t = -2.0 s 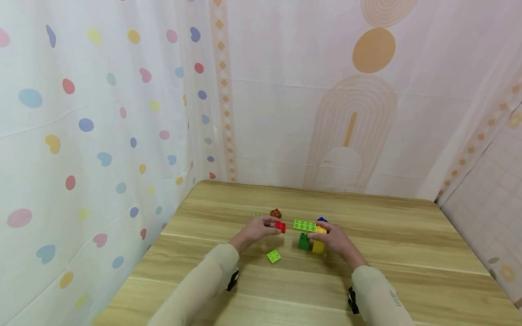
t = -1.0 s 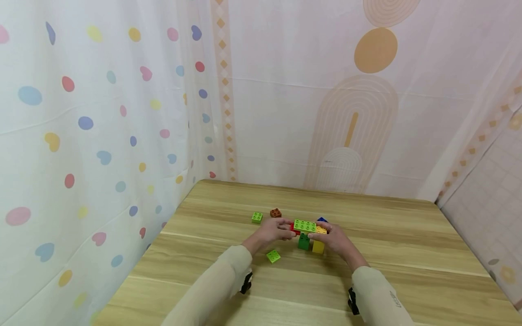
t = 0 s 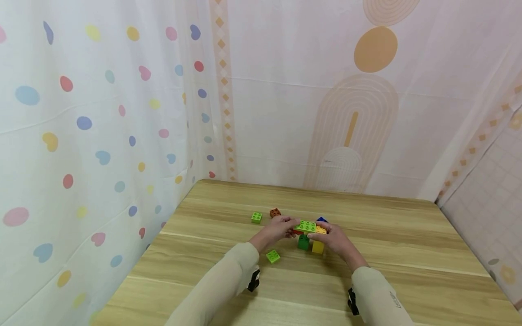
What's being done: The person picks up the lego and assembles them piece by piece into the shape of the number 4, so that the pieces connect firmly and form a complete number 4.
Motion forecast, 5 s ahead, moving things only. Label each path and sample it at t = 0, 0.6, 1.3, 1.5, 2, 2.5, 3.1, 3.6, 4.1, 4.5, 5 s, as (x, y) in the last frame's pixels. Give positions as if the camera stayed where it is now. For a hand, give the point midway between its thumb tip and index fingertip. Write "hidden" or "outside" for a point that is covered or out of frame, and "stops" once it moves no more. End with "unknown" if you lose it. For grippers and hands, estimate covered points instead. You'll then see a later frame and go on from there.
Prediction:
right hand: (298, 227) (298, 227) (298, 227) (299, 226) (298, 226) (309, 220) (302, 238) (289, 245) (276, 249) (267, 251) (263, 252)

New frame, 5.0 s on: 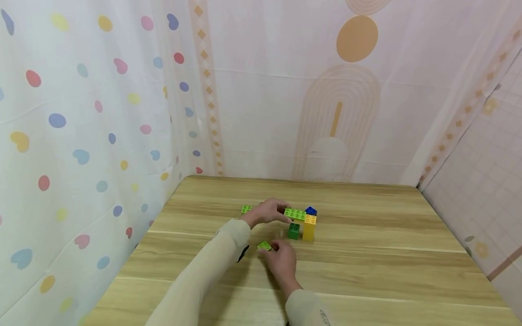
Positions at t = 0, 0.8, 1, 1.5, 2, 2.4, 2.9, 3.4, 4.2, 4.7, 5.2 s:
small flat lime lego plate: (264, 245) (265, 246) (266, 248) (285, 249) (312, 224) (322, 216) (316, 215) (313, 216) stops
right hand: (253, 245) (253, 249) (254, 251) (273, 248) (299, 224) (309, 216) (303, 214) (300, 215) (298, 216) stops

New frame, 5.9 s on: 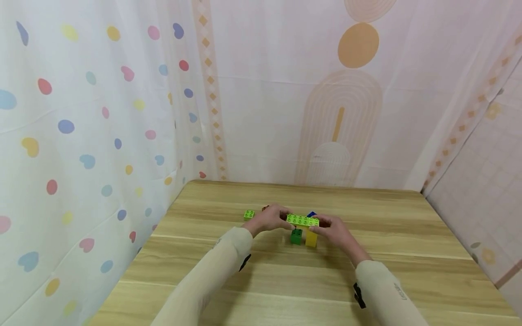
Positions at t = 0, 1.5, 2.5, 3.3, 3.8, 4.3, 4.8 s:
red lego brick: hidden (291, 224) (293, 218) (297, 214) stops
left hand: (283, 222) (278, 218) (276, 233) (282, 231) stops

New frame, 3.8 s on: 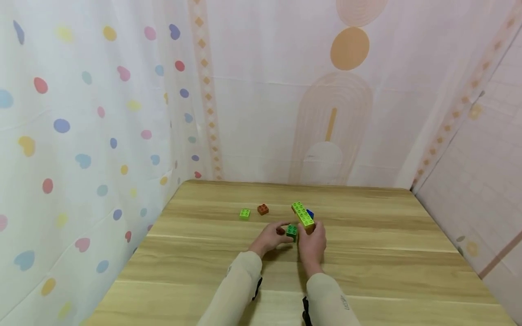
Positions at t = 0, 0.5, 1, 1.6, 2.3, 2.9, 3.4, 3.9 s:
red lego brick: (294, 210) (293, 210) (294, 211) (293, 210) (290, 212) (286, 214) (284, 217) (283, 219)
dark green lego brick: (292, 233) (293, 233) (291, 234) (288, 234) (281, 231) (277, 219) (274, 211) (280, 204)
left hand: (280, 229) (280, 231) (279, 232) (276, 231) (269, 228) (265, 216) (263, 208) (268, 202)

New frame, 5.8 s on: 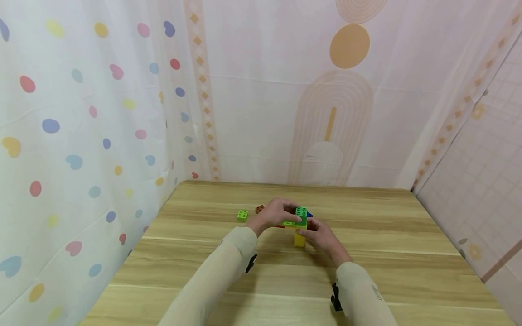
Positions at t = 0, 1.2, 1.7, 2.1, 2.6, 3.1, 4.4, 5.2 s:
left hand: (290, 215) (291, 217) (291, 217) (290, 218) (290, 219) (289, 220) (278, 215) (268, 223)

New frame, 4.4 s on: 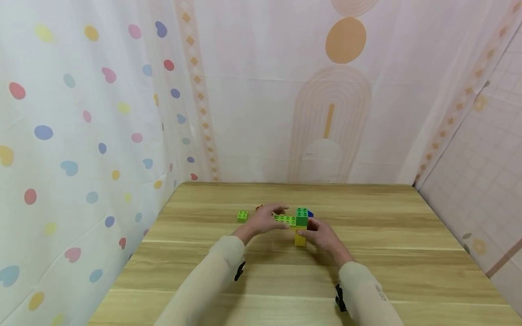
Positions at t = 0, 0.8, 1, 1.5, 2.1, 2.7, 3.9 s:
left hand: (277, 215) (268, 224) stops
right hand: (285, 226) (285, 227) (285, 227) (298, 221) (307, 214) (298, 215) (297, 213)

